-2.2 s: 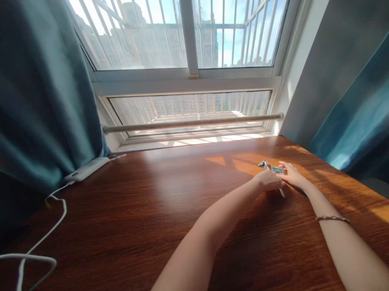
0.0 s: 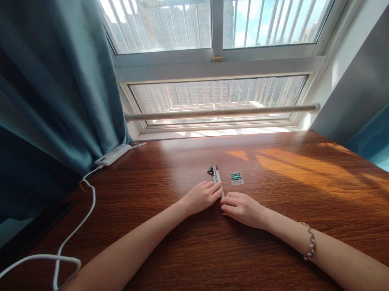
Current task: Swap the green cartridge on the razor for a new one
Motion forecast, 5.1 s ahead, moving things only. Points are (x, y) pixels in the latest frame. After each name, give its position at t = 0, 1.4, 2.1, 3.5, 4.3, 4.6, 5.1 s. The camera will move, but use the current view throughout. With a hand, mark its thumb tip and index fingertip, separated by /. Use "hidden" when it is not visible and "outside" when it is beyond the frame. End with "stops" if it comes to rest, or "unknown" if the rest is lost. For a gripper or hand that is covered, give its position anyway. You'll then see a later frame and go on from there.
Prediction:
silver and black razor handle: (215, 178) (215, 177) (215, 177) (217, 176) (221, 179) (222, 180) (225, 186)
white toothbrush: (220, 183) (228, 181) (224, 176) (228, 173) stops
green razor cartridge: (210, 171) (210, 167) (210, 168) (213, 166) (218, 164) (221, 163) (227, 167)
left hand: (218, 195)/(221, 192) (220, 194)/(228, 189) (220, 193)/(225, 188) (221, 193)/(229, 189) (219, 204)/(227, 199) (220, 205)/(229, 199) (221, 213)/(227, 209)
right hand: (224, 213)/(225, 212) (231, 190)/(229, 190) (229, 195)/(225, 190) (234, 185)/(231, 179) (224, 207)/(231, 202) (224, 208)/(230, 196) (231, 191)/(228, 192)

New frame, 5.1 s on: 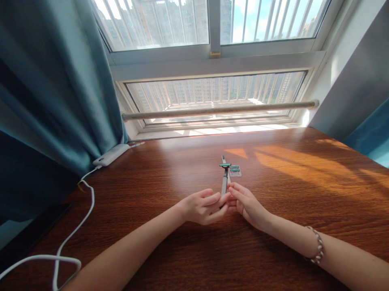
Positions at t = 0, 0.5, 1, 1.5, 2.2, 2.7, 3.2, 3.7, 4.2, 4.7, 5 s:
silver and black razor handle: (224, 184) (229, 189) (212, 183) (222, 204) (222, 209) (221, 211) stops
green razor cartridge: (226, 165) (233, 164) (216, 164) (236, 185) (233, 186) (232, 189) (233, 190) (234, 191) (234, 193) (233, 192) (234, 185)
left hand: (220, 212)/(226, 207) (223, 197)/(219, 178) (218, 183)/(220, 188) (224, 190)/(236, 209) (226, 194)/(229, 213) (226, 194)/(224, 216) (226, 194)/(224, 217) (228, 197)/(224, 218) (228, 197)/(222, 220) stops
right hand: (230, 189)/(227, 190) (232, 188)/(223, 188) (225, 201)/(221, 200) (243, 191)/(230, 178) (239, 192)/(226, 180) (236, 194)/(224, 183) (240, 197)/(225, 184) (239, 199)/(227, 186) (237, 193)/(228, 186) (238, 200)/(224, 187) (238, 192)/(227, 182)

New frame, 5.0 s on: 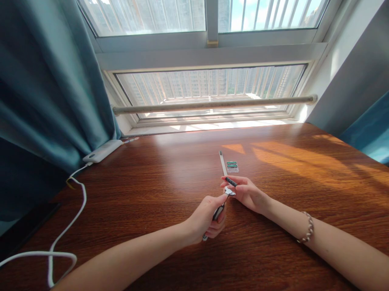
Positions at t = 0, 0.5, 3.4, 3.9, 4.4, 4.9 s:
silver and black razor handle: (219, 212) (220, 212) (209, 182) (208, 183) (209, 179) (207, 182)
clear plastic cartridge case: (232, 167) (232, 167) (232, 167) (232, 167) (232, 168) (225, 184)
green razor cartridge: (231, 182) (232, 182) (240, 187) stops
green razor cartridge: (232, 162) (232, 162) (232, 162) (232, 162) (232, 164) (223, 178)
left hand: (225, 193)/(218, 220) (225, 195)/(223, 218) (215, 182)/(214, 188) (213, 183)/(210, 186) (212, 182)/(208, 183) (226, 197)/(222, 173)

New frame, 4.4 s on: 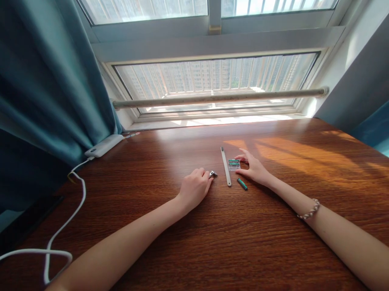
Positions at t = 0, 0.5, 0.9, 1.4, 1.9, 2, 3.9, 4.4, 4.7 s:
silver and black razor handle: (210, 175) (207, 178) (203, 181) (199, 186) stops
clear plastic cartridge case: (234, 165) (225, 181) (223, 181) (227, 184) (234, 195) (236, 198) (231, 190) (232, 191) (232, 193)
green razor cartridge: (243, 184) (243, 184) (243, 184) (243, 185) (237, 191) (236, 198) (231, 195) (231, 197) (232, 199)
green razor cartridge: (233, 161) (224, 175) (221, 174) (226, 178) (239, 190) (240, 192) (231, 184) stops
left hand: (212, 179)/(208, 179) (227, 195)/(223, 170) (225, 193)/(220, 171) (227, 195)/(220, 177) (232, 205)/(232, 182) (232, 208)/(234, 184) (229, 204)/(224, 181) (229, 207)/(225, 182) (231, 210)/(227, 185)
right hand: (236, 171)/(238, 149) (231, 192)/(234, 157) (240, 188)/(230, 164) (248, 192)/(239, 181) (247, 203)/(234, 184) (245, 212)/(231, 193) unknown

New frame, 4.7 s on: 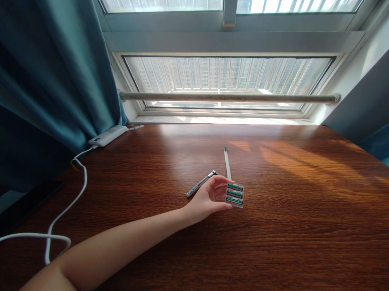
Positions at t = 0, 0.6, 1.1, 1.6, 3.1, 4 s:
silver and black razor handle: (201, 184) (201, 184) (201, 184) (201, 184) (201, 184) (207, 174)
clear plastic cartridge case: (235, 195) (230, 191) (232, 196) (233, 197) (236, 198) (248, 168)
green razor cartridge: (234, 200) (229, 198) (232, 202) (233, 204) (236, 204) (249, 170)
green razor cartridge: (235, 188) (229, 183) (230, 188) (232, 189) (236, 191) (240, 162)
left hand: (232, 211)/(229, 186) (231, 206)/(225, 183) (232, 212)/(228, 187) (234, 214)/(230, 188) (235, 215)/(231, 187) (209, 176)/(207, 178)

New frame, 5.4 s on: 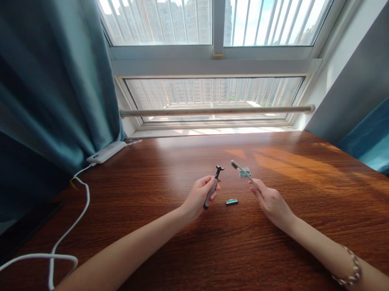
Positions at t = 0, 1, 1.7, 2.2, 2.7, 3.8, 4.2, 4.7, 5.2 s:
silver and black razor handle: (212, 188) (219, 181) (215, 182) (213, 183) (215, 189) (210, 180) (207, 189) stops
white toothbrush: (249, 178) (246, 179) (247, 178) (246, 177) (247, 177) (240, 183) (230, 203) (210, 197) (224, 214)
green razor cartridge: (232, 202) (232, 202) (232, 202) (232, 202) (232, 202) (232, 202) (232, 202) (232, 204) (242, 207)
left hand: (216, 177)/(221, 181) (222, 187)/(222, 186) (217, 185)/(219, 184) (216, 184)/(218, 183) (220, 180)/(222, 183) (213, 181)/(212, 181) (229, 193)/(235, 197) (220, 182)/(219, 193) (236, 201)/(245, 207)
right hand: (253, 187)/(248, 182) (254, 190)/(254, 196) (255, 187)/(256, 191) (255, 187)/(255, 184) (254, 187)/(253, 184) (247, 192)/(241, 193) (236, 211)/(229, 212) (233, 205)/(233, 204) (242, 211)/(243, 206)

